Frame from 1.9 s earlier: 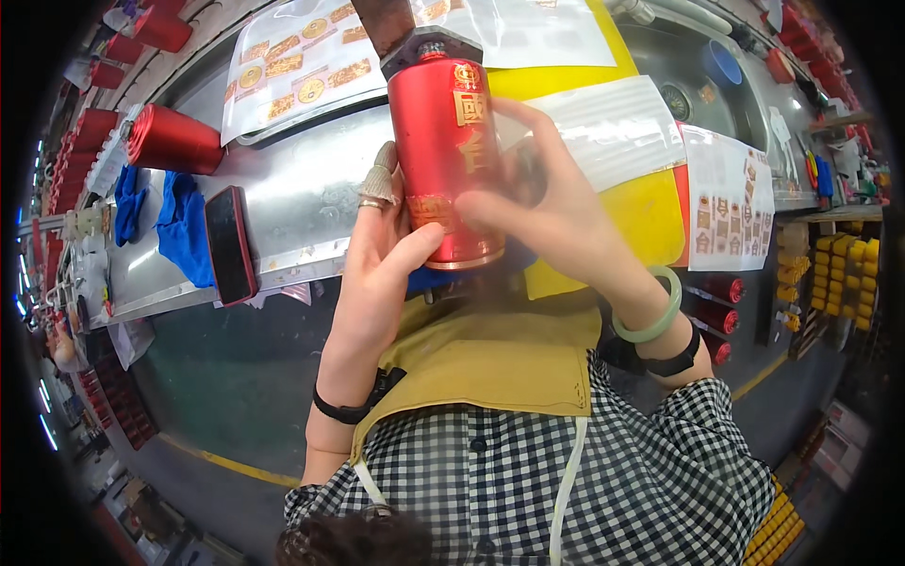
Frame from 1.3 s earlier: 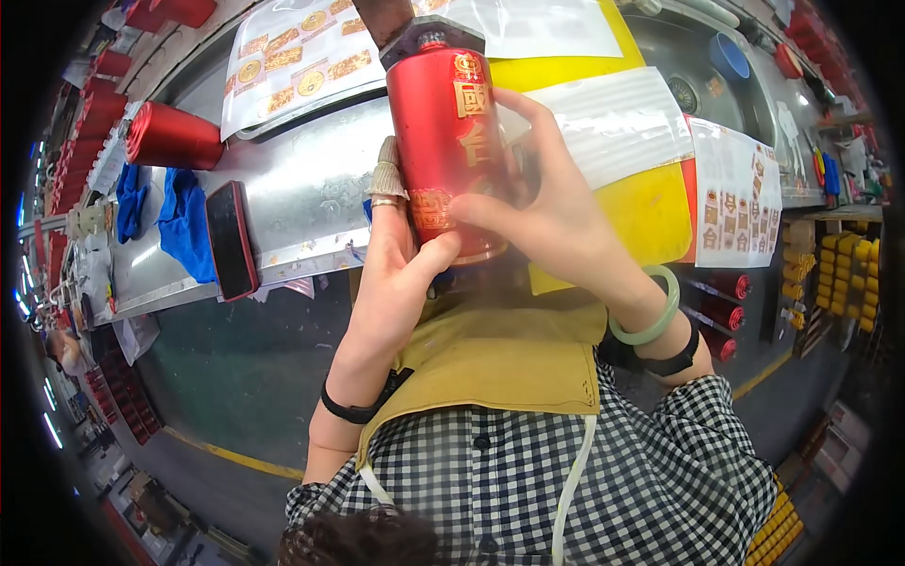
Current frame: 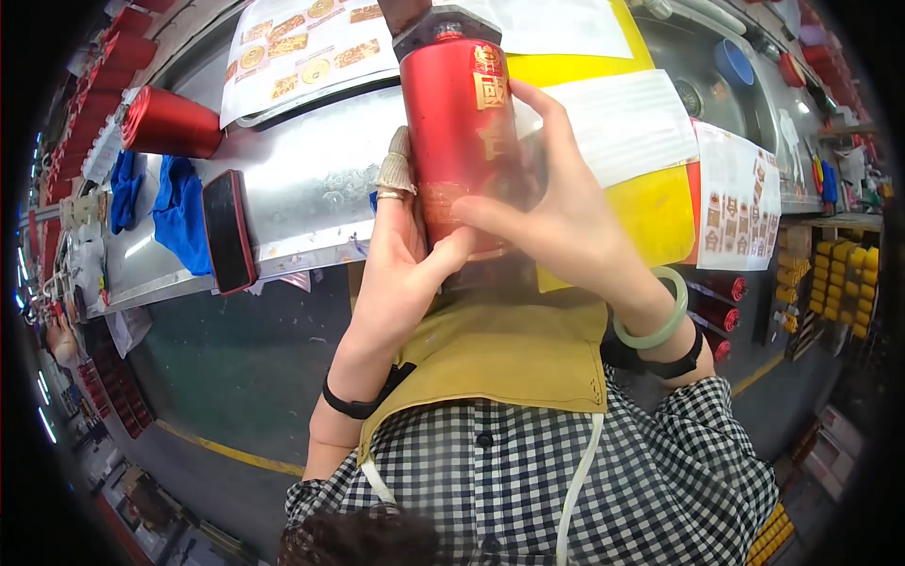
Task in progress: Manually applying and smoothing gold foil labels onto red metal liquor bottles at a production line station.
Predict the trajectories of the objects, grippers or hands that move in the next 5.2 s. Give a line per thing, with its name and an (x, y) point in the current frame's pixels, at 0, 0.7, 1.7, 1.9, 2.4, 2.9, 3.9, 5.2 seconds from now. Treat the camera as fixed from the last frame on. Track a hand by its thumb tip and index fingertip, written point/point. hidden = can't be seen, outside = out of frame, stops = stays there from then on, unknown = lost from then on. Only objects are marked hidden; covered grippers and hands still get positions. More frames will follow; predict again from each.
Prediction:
dark flat scraper: (532, 164) (531, 165) (497, 200) (539, 111) (585, 136) (571, 159) (561, 188) (538, 240)
left hand: (469, 227)/(420, 136) (471, 237)/(411, 132) (464, 241)/(424, 181) (466, 244)/(421, 188) (461, 248)/(471, 239) (466, 217)/(393, 142) (462, 213)/(415, 135) (490, 242)/(404, 156)
right hand: (464, 207)/(511, 99) (463, 213)/(512, 102) (534, 173)/(516, 131) (558, 124)/(539, 93) (589, 139)/(598, 98) (584, 149)/(576, 108) (502, 215)/(528, 167) (543, 223)/(551, 198)

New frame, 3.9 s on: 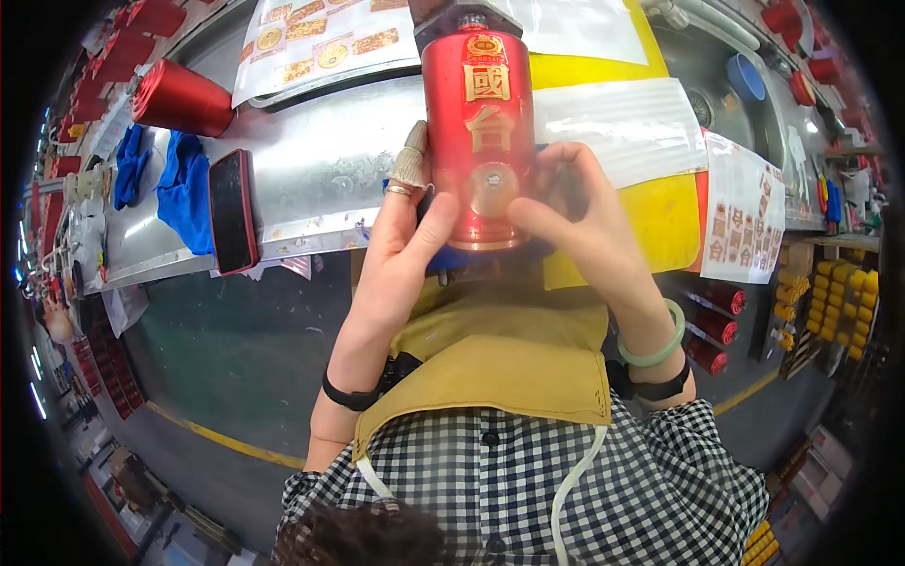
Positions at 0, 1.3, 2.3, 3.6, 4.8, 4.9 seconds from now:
dark flat scraper: (563, 191) (539, 241) (574, 228) (578, 227) (559, 219) (558, 220)
left hand: (466, 211)/(422, 133) (491, 241)/(411, 153) (459, 251)/(483, 238) (464, 249)/(410, 148) (458, 249)/(398, 137) (456, 249)/(397, 138)
right hand: (504, 215)/(532, 170) (544, 225)/(553, 201) (568, 210)/(574, 183) (562, 206)/(562, 186) (571, 216)/(568, 169) (571, 216)/(568, 169)

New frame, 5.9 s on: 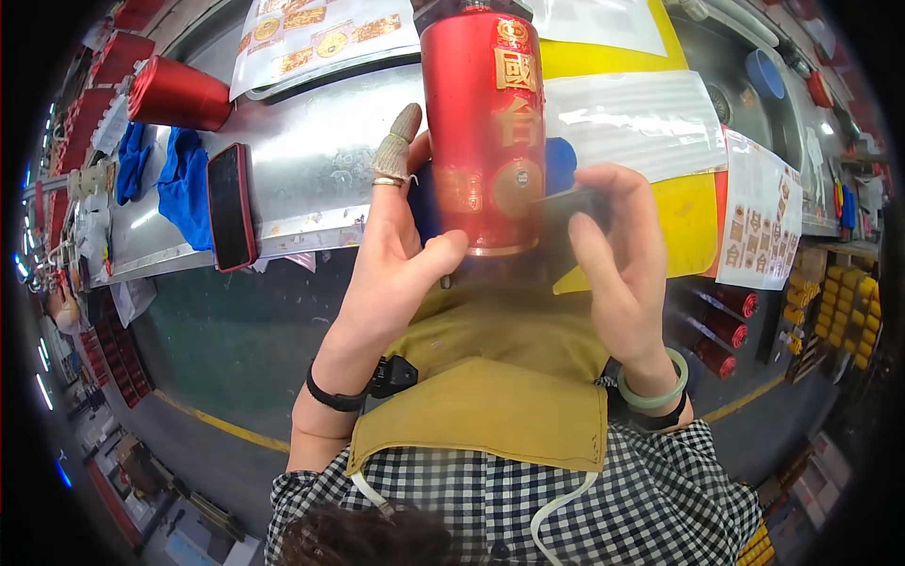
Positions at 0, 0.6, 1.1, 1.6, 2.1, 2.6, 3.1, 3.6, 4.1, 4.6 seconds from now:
dark flat scraper: (566, 226) (573, 217) (581, 206) (588, 205) (610, 191) (577, 180) (611, 180) stops
left hand: (473, 231)/(415, 113) (495, 227)/(411, 108) (490, 218)/(404, 119) (495, 219)/(402, 114) (475, 207)/(418, 120) (474, 247)/(483, 227) (492, 224)/(427, 147) (484, 210)/(426, 115) (498, 249)/(449, 168) (463, 233)/(464, 206)
right hand: (580, 223)/(580, 173) (585, 212)/(585, 163) (595, 201)/(597, 154) (601, 201)/(605, 152) (615, 194)/(619, 145) (583, 181)/(586, 137) (621, 175)/(627, 133) (624, 176)/(625, 129) (623, 169)/(629, 127) (621, 172)/(618, 129)

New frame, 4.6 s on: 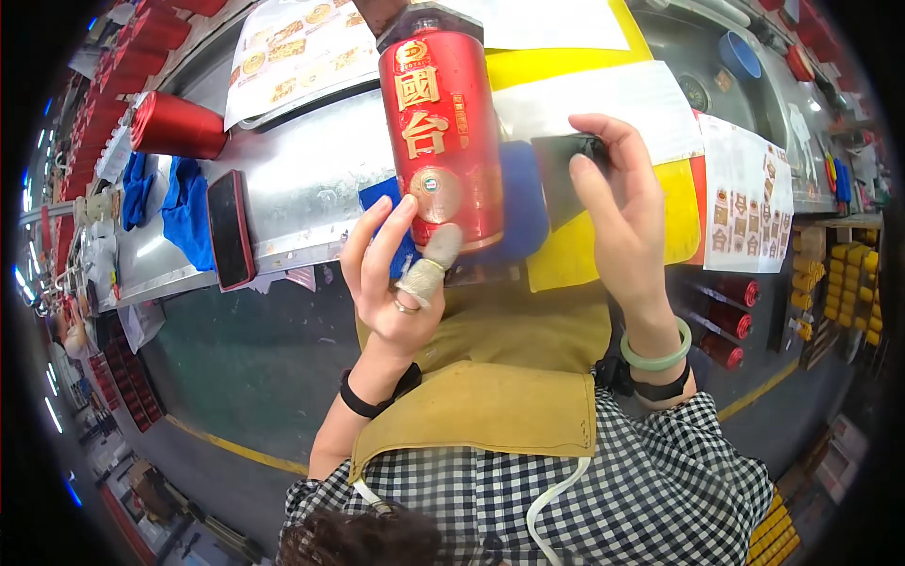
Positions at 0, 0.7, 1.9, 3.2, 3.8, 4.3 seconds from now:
dark flat scraper: (566, 170) (542, 213) (510, 262) (521, 216) stops
left hand: (439, 239)/(431, 211) (475, 239)/(393, 158) (474, 221)/(394, 127) (432, 211)/(395, 144) (406, 212)/(392, 148) (472, 255)/(466, 220)
right hand: (577, 164)/(571, 123) (486, 244)/(506, 184) (512, 256)/(513, 228) (459, 231)/(502, 197) (455, 222)/(504, 197) (527, 174)/(517, 196)

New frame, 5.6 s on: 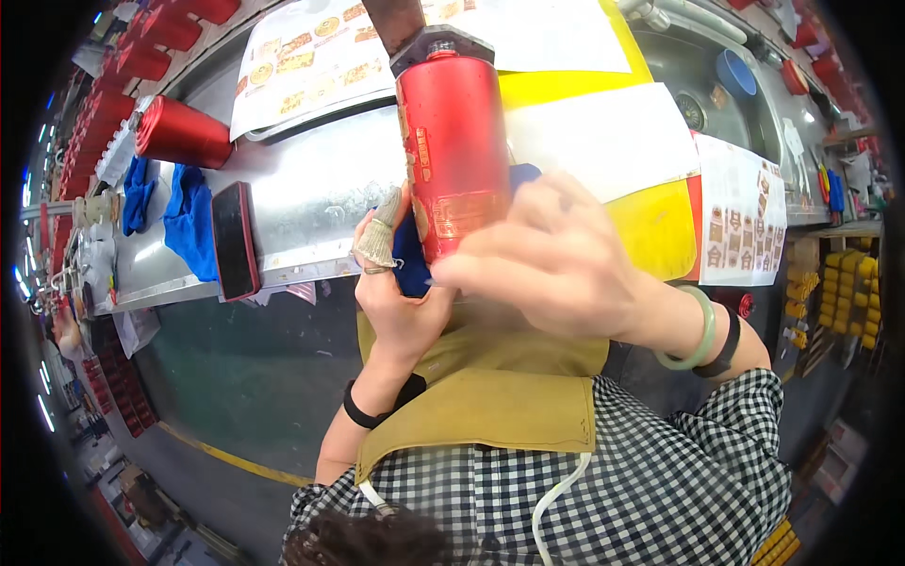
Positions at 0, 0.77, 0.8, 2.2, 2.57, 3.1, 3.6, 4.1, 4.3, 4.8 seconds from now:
dark flat scraper: hidden (471, 153) (472, 154) hidden hidden (560, 214) (605, 172) (566, 193) (580, 176) (566, 181)
left hand: (461, 251)/(400, 194) (472, 253)/(392, 182) (469, 250)/(394, 179) (472, 253)/(401, 176) (454, 256)/(397, 187) (460, 262)/(410, 202) (466, 260)/(438, 234) (455, 262)/(416, 231) (442, 267)/(390, 219) (446, 236)/(405, 152)
right hand: (488, 254)/(470, 242) (517, 153)/(500, 143) (511, 178)/(493, 171) (478, 253)/(453, 240) (483, 229)/(458, 216) (536, 235)/(536, 209) (599, 166)/(618, 133) (566, 194)/(567, 173) (573, 184)/(576, 163) (563, 187)/(566, 164)

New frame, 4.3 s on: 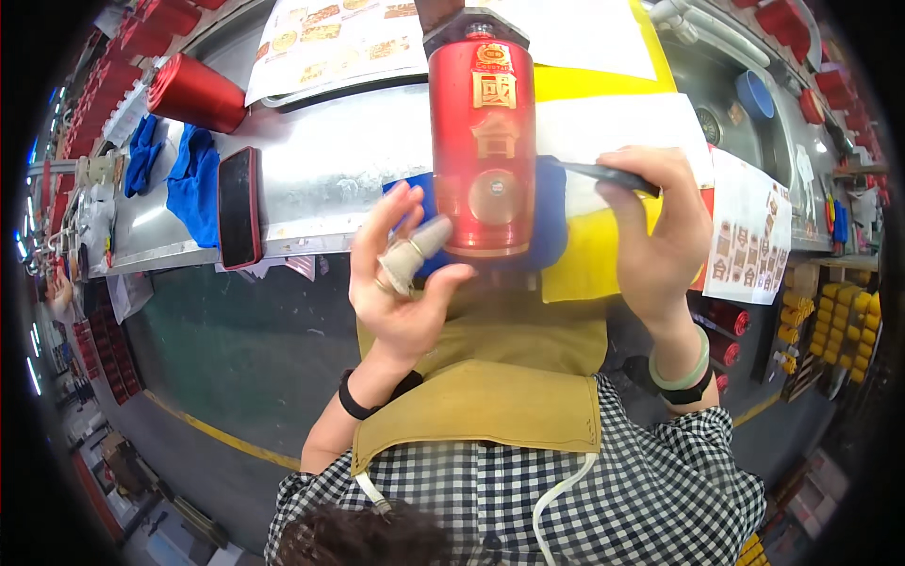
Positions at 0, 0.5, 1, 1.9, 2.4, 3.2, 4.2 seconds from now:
dark flat scraper: (608, 174) (594, 177) (610, 130) (460, 199) (576, 73) hidden hidden
left hand: (457, 250)/(410, 195) (466, 219)/(432, 130) (515, 249)/(504, 176) (515, 240)/(437, 149) (493, 240)/(463, 185) (479, 239)/(438, 166) (485, 238)/(412, 167)
right hand: (599, 182)/(606, 160) (590, 183)/(597, 161) (606, 136)/(618, 110) (493, 213)/(478, 181) (582, 86)/(570, 52) (508, 243)/(484, 224) (475, 244)/(468, 228)

